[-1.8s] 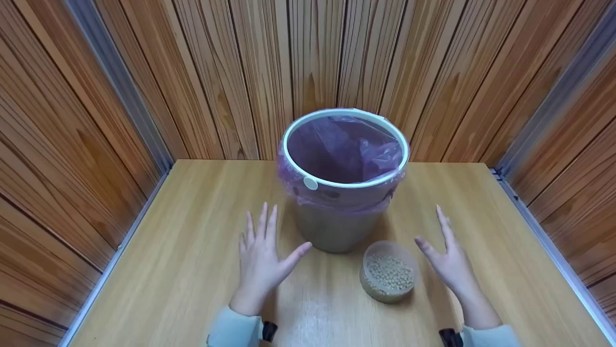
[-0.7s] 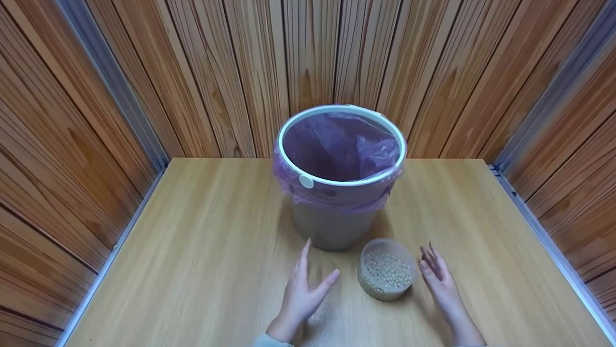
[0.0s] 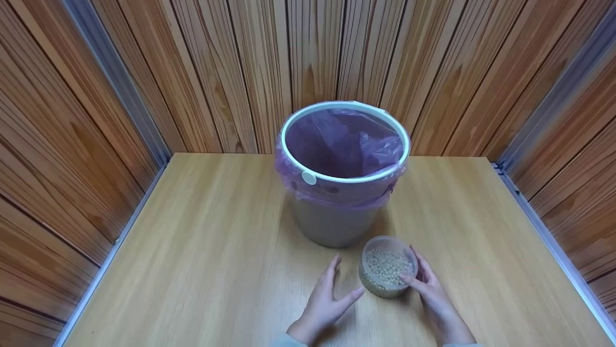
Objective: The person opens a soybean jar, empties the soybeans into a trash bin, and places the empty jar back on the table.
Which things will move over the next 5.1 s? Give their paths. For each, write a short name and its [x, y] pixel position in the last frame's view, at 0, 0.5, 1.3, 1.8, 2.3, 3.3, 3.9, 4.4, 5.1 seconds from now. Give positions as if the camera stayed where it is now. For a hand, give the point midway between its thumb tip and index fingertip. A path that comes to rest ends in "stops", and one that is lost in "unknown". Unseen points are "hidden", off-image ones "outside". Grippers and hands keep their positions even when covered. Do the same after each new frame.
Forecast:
clear plastic jar: [388, 268] [387, 268] [367, 273] [360, 274] [356, 273] [356, 271] [353, 272] [356, 279] [345, 262]
translucent round lid: [390, 261] [389, 262] [368, 268] [361, 271] [357, 270] [358, 263] [354, 263] [357, 268] [346, 255]
left hand: [353, 271] [355, 272] [352, 278] [352, 278] [348, 275] [349, 268] [353, 267] [352, 269] [343, 261]
right hand: [411, 260] [406, 267] [383, 275] [376, 276] [371, 274] [374, 265] [369, 262] [369, 266] [365, 262]

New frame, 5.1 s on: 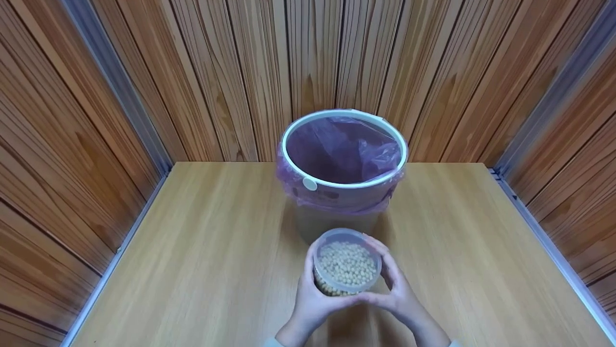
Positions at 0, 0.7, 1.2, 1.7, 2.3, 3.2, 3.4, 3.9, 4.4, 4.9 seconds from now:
clear plastic jar: [346, 267] [345, 277] [336, 267] [308, 245] [287, 224] [282, 202] [281, 199] [279, 193] [278, 185] [277, 174]
translucent round lid: [346, 259] [350, 262] [369, 257] [389, 255] [385, 262] [382, 279] stops
left hand: [344, 266] [341, 272] [334, 265] [305, 246] [283, 226] [280, 205] [277, 201] [275, 195] [275, 186] [275, 174]
right hand: [365, 266] [358, 269] [373, 264] [396, 258] [394, 264] [392, 282] [391, 286] [399, 264] [413, 221] [418, 183]

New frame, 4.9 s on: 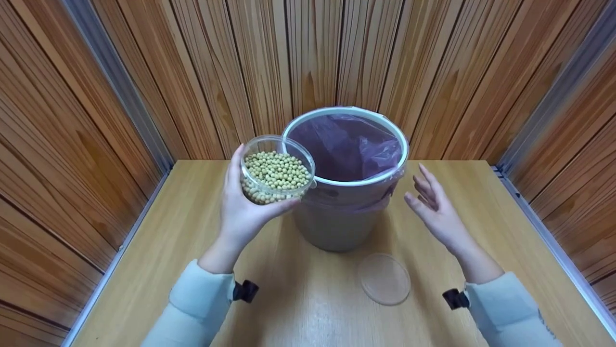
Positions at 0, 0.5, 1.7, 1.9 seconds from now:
clear plastic jar: [276, 172] [276, 159] [274, 135] [276, 133]
left hand: [275, 171] [275, 158] [280, 130] [284, 129]
right hand: [419, 181] [407, 153] [392, 152] [393, 152]

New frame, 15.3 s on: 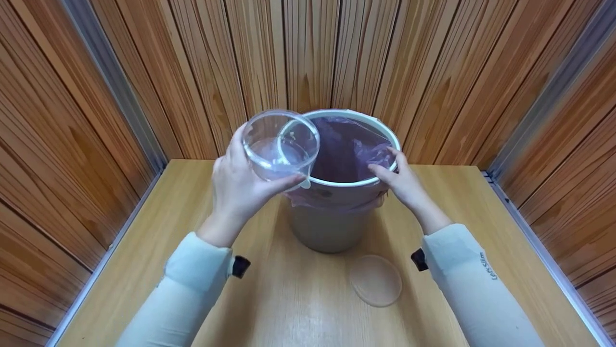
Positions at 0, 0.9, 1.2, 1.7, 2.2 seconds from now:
clear plastic jar: [279, 149] [261, 198] [265, 209] [275, 235] [280, 254]
left hand: [278, 151] [260, 200] [263, 212] [273, 235] [280, 256]

